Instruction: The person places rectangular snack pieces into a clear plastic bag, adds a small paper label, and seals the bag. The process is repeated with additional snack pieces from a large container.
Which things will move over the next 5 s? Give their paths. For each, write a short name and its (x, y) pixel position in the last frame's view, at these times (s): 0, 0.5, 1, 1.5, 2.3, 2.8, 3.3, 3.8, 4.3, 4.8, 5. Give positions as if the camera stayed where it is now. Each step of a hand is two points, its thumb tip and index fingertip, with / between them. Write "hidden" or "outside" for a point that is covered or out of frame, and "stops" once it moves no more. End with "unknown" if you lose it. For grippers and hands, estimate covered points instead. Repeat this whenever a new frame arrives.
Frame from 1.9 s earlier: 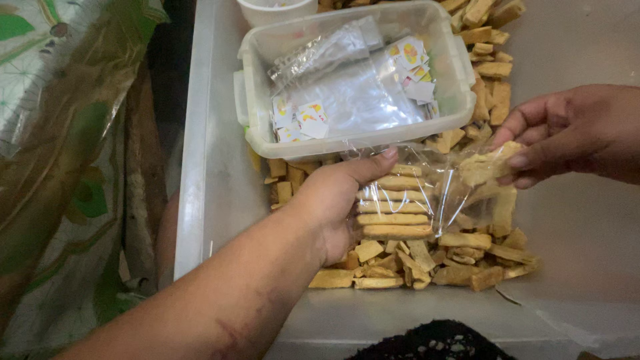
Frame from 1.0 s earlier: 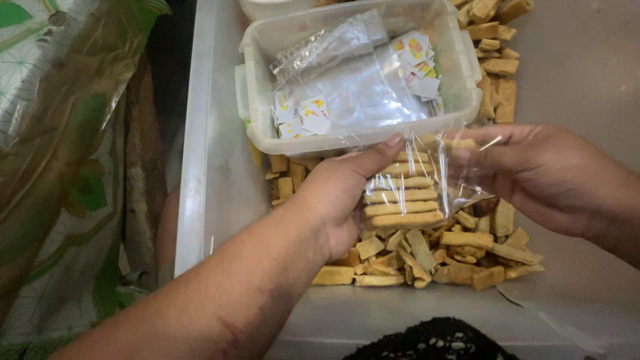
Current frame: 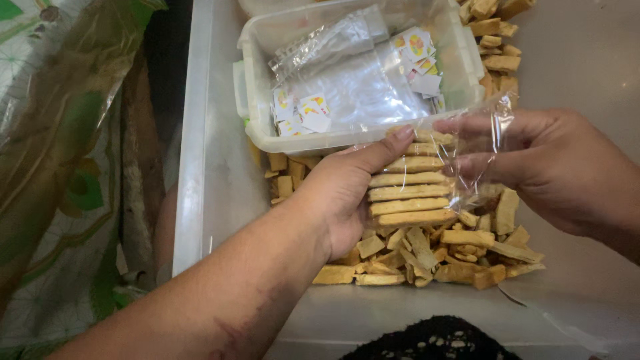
clear plastic bag of stacked snack sticks: (426, 177) (427, 177) (436, 186) (438, 191) (437, 193) (418, 192) (412, 191) (415, 198) (411, 200) (409, 198) (411, 194)
pale yellow snack piece: (422, 136) (392, 132) (403, 142) (410, 145) (408, 147) (387, 149) (380, 149) (390, 151) stops
left hand: (401, 131)/(417, 145) (406, 131)/(421, 145) (416, 150)/(433, 156) (424, 154)/(439, 162) (426, 146)/(446, 166) (412, 151)/(424, 161) (406, 147)/(414, 159) (411, 157)/(423, 173) (414, 152)/(423, 174) (410, 151)/(421, 173) (412, 147)/(422, 170)
right hand: (460, 163)/(441, 135) (475, 154)/(440, 128) (462, 150)/(454, 135) (457, 151)/(450, 134) (465, 159)/(466, 144) (454, 185)/(424, 160) (443, 187)/(418, 169) (450, 189)/(436, 203) (447, 211)/(416, 196) (439, 220)/(420, 214) (436, 214)/(423, 211)

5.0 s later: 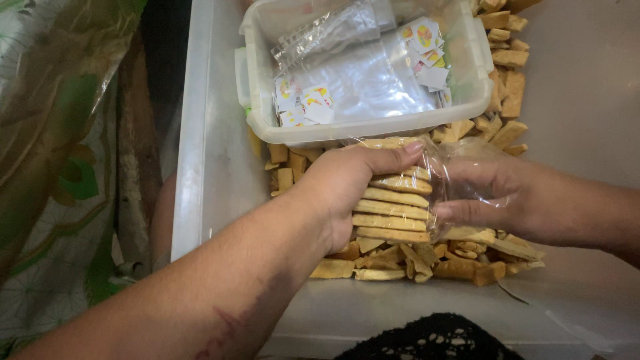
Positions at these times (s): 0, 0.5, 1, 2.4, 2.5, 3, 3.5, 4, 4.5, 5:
pale yellow snack piece: (389, 143) (390, 143) (391, 145) (399, 140) (399, 139) (397, 138) (393, 149) (397, 157) (393, 152) (388, 143)
left hand: (415, 143)/(425, 168) (415, 145)/(423, 164) (416, 146)/(425, 164) (396, 155)/(410, 162) (395, 155)/(408, 162) (409, 148)/(432, 161) (408, 152)/(418, 164) (414, 163)/(426, 177) (412, 156)/(424, 169) (409, 139)/(427, 161)
right hand: (437, 213)/(423, 209) (440, 208)/(433, 206) (438, 209)/(435, 202) (435, 202)/(406, 158) (433, 201)/(405, 160) (445, 202)/(448, 202) (441, 209)/(439, 211) (440, 216)/(440, 213) (445, 210)/(439, 202) (438, 210)/(443, 199)

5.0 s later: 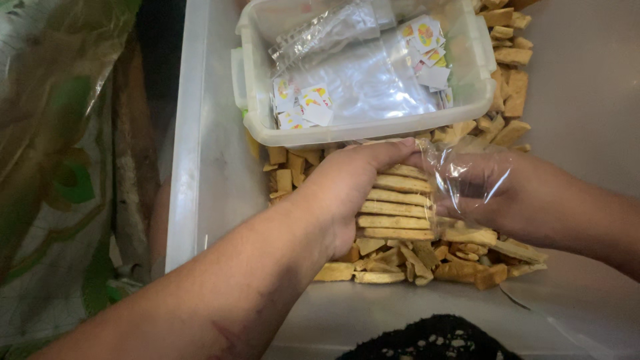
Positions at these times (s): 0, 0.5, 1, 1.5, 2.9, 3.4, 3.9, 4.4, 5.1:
clear plastic bag of stacked snack sticks: (415, 190) (417, 189) (420, 195) (420, 196) (420, 204) (420, 203) (423, 207) (421, 200) (408, 212)
pale yellow snack piece: (388, 143) (397, 141) (402, 151) (402, 151) (399, 151) (396, 150) (400, 155) (398, 148) (393, 166)
left hand: (409, 140)/(427, 161) (411, 144)/(418, 162) (415, 157)/(423, 166) (415, 158)/(423, 163) (423, 154)/(442, 177) (420, 149)/(439, 178) (422, 156)/(435, 176) (420, 147)/(432, 160) (415, 172)/(421, 176)
right hand: (438, 211)/(443, 200) (441, 210)/(437, 198) (442, 206)/(437, 188) (438, 212)/(425, 180) (463, 222)/(447, 216) (452, 223)/(425, 198) (460, 213)/(455, 219) (456, 210)/(452, 209) (442, 229)/(427, 208)

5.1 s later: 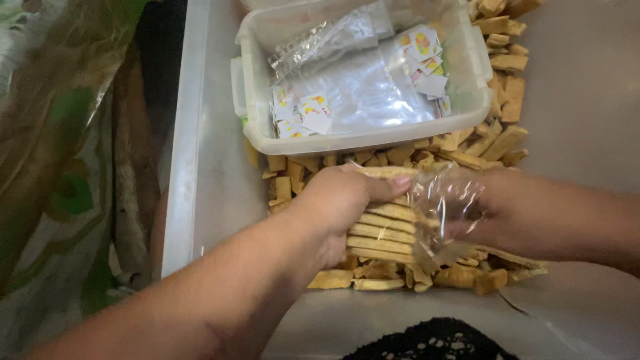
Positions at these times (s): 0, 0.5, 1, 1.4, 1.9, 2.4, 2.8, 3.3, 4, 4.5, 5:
clear plastic bag of stacked snack sticks: (402, 217) (399, 236) (400, 234) (408, 229) (412, 225) (414, 221) (405, 218) (413, 223) (412, 220) (418, 224) (419, 215)
pale yellow snack piece: (386, 172) (389, 191) (390, 187) (393, 182) (393, 178) (393, 175) (391, 172) (405, 180) (405, 177) (409, 175) (408, 172)
left hand: (408, 178)/(414, 182) (407, 201)/(412, 211) (408, 193)/(417, 205) (412, 189)/(422, 205) (409, 182)/(424, 197) (410, 177)/(427, 195) (406, 182)/(408, 187) (426, 197)/(417, 195) (429, 193)/(424, 191) (432, 187)/(429, 188) (427, 187)/(426, 182)
right hand: (436, 233)/(422, 213) (478, 253)/(469, 238) (473, 253)/(445, 233) (482, 249)/(444, 225) (484, 253)/(432, 216) (507, 260)/(430, 197) (498, 219)/(483, 221) (427, 268)/(410, 260) (439, 270)/(419, 260) (440, 276)/(421, 265) (444, 276)/(423, 264)

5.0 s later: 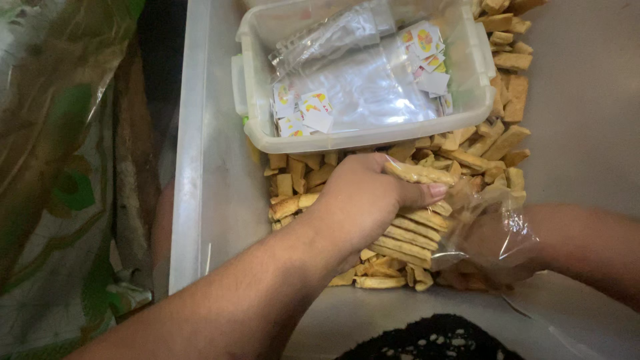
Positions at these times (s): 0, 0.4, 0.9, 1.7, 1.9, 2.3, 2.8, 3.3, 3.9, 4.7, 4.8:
right hand: (451, 278)/(430, 265) (445, 279)/(423, 265) (430, 278)/(409, 265) (424, 279)/(382, 254) (415, 274)/(375, 253) (430, 283)/(390, 255) (454, 276)/(430, 250) (454, 283)/(426, 268) (473, 284)/(449, 265) (485, 305)/(415, 276) (472, 290)/(445, 266)

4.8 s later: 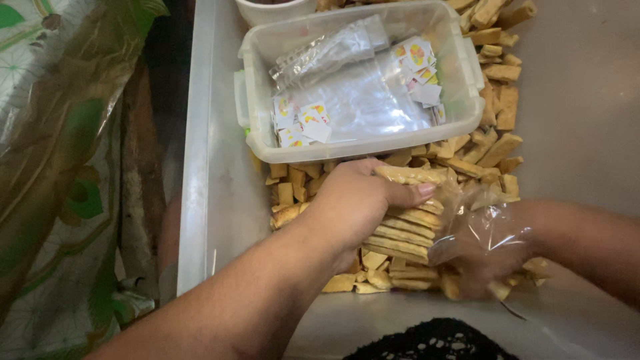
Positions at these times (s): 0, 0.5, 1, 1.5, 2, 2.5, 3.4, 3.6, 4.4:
clear plastic bag of stacked snack sticks: (420, 216) (428, 213) (427, 215) (425, 217) (418, 211) (413, 207) (416, 205) (416, 203) (417, 218)
pale yellow snack piece: (411, 175) (412, 170) (420, 180) (416, 178) (395, 168) (380, 167) (377, 164) (378, 163) (391, 174)
golden snack stick: hidden hidden hidden hidden hidden (487, 182) (452, 162) (450, 162) (438, 189)
left hand: (431, 188)/(432, 183) (434, 177)/(431, 178) (436, 197)/(428, 188) (434, 193)/(428, 189) (410, 175)/(420, 187) (397, 169)/(405, 180) (394, 163)/(405, 175) (394, 162)/(406, 173) (410, 174)/(421, 193)
right hand: (470, 291)/(444, 269) (465, 240)/(458, 245) (458, 256)/(452, 255) (460, 259)/(455, 253) (466, 237)/(464, 227) (505, 167)/(506, 168) (473, 178)/(453, 165) (470, 179)/(449, 163) (466, 200)/(436, 185)

